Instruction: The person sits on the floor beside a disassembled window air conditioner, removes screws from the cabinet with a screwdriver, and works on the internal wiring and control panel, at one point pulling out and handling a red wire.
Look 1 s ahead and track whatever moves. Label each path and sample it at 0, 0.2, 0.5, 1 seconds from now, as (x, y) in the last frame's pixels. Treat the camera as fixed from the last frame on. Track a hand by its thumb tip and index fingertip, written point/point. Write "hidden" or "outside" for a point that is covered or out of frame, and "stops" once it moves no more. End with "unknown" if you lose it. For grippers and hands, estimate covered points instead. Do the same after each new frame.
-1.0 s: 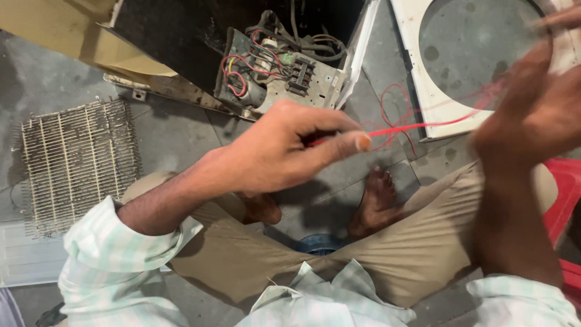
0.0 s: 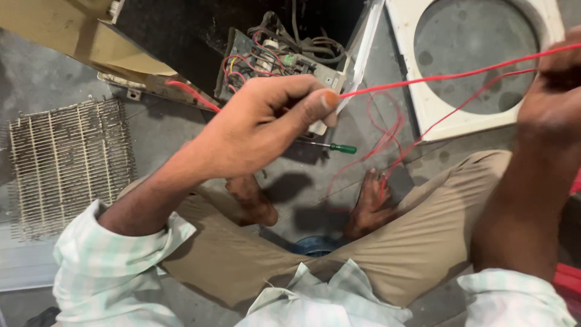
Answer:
red wire: (436, 78) (429, 84) (403, 95) (366, 113)
left hand: (333, 104)/(332, 122) (313, 110)/(305, 125) (333, 149)/(344, 139) (312, 138)/(316, 147)
right hand: (529, 36)/(546, 30) (535, 34)/(545, 32) (506, 34)/(502, 29) (413, 99)/(416, 92)

